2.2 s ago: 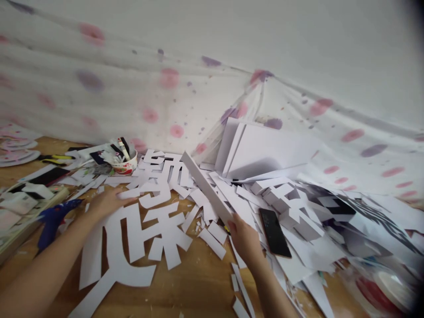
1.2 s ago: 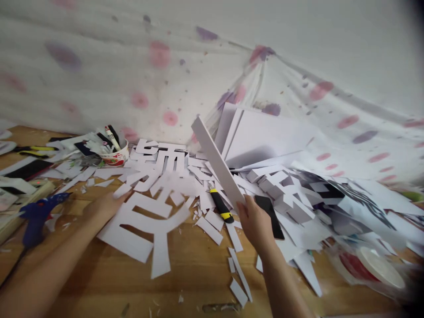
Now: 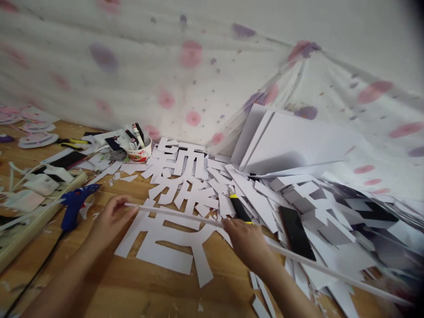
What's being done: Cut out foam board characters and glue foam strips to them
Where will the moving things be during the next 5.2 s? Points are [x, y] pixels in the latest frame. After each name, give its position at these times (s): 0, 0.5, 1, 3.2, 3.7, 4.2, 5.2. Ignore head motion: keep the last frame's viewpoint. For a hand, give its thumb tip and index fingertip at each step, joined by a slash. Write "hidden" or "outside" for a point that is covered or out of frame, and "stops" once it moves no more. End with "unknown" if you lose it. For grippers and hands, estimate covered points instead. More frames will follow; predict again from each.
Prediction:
long white foam strip: [248, 234] [196, 181] [221, 198] [178, 166] [178, 180] [178, 178] [270, 242]
left hand: [134, 208]/[130, 199] [145, 238]/[151, 227] unknown
right hand: [232, 229]/[225, 229] [200, 183]/[195, 184] [198, 203]/[209, 204] [178, 171]/[167, 161] [187, 175]/[184, 172] [190, 177]/[191, 178] [261, 245]/[254, 249]

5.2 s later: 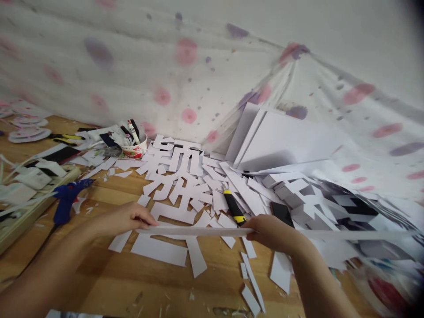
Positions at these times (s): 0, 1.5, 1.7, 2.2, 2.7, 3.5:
long white foam strip: [258, 232] [260, 223] [258, 227] [258, 228] [257, 239] [260, 220]
left hand: [149, 225]/[158, 226] [155, 226]/[161, 230] stops
right hand: [251, 237]/[243, 240] [240, 225]/[245, 226] [240, 229]/[246, 229] [241, 233]/[249, 237] [244, 241]/[243, 242] [243, 223]/[248, 223]

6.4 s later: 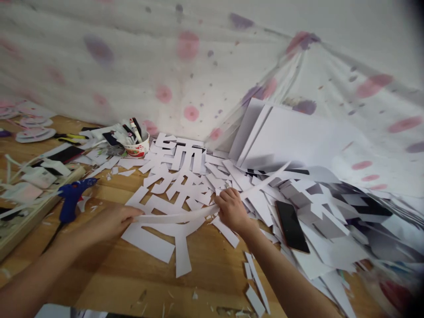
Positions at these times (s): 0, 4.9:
long white foam strip: [215, 208] [204, 212]
right hand: [222, 205]/[216, 207] [195, 227]/[195, 210]

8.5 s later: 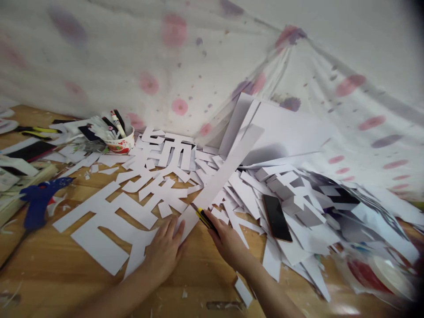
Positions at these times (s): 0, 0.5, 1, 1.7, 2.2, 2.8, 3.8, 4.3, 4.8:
long white foam strip: [200, 203] [202, 212] [201, 212] [200, 215] [201, 214] [201, 215] [218, 214] [242, 182] [206, 125]
yellow and black utility knife: [208, 223] [207, 232] [201, 234] [200, 234] [204, 239] [210, 246] [260, 269] stops
left hand: [184, 240]/[185, 223] [186, 240]/[189, 226] [185, 240]/[190, 225] [185, 240]/[189, 225] [185, 240]/[190, 226] [186, 240]/[190, 226] [186, 244]/[190, 245] [174, 217]/[186, 190] [166, 221]/[183, 197]
right hand: [211, 229]/[205, 210] [211, 238]/[204, 220] [207, 241]/[199, 222] [213, 249]/[200, 224] [220, 257]/[206, 233] [225, 264]/[210, 240] [234, 199]/[222, 202] [239, 185]/[238, 183] [221, 174]/[221, 168]

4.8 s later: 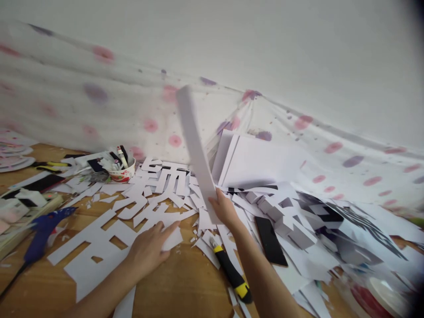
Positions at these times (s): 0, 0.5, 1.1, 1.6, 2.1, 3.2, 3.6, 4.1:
white foam board character cutout: [118, 232] [118, 232] [118, 232] [134, 244] [146, 225] [153, 227] stops
long white foam strip: [197, 156] [192, 183] [200, 189] stops
short white foam strip: [149, 252] [148, 257] [175, 235] [184, 222] [190, 222] [163, 238] [172, 247] [164, 243]
left hand: [161, 246]/[178, 221] [159, 253]/[165, 227] [145, 228]/[144, 213] [118, 225]/[104, 222] [123, 216]/[118, 219] [142, 243]/[147, 241] [144, 259]/[156, 256] [140, 249]/[147, 248]
right hand: [212, 198]/[212, 192] [209, 194]/[211, 186] [200, 233]/[199, 229] [208, 234]/[209, 233] [217, 226]/[217, 227] [189, 230]/[186, 222] [188, 242]/[192, 231] [185, 236]/[188, 228]

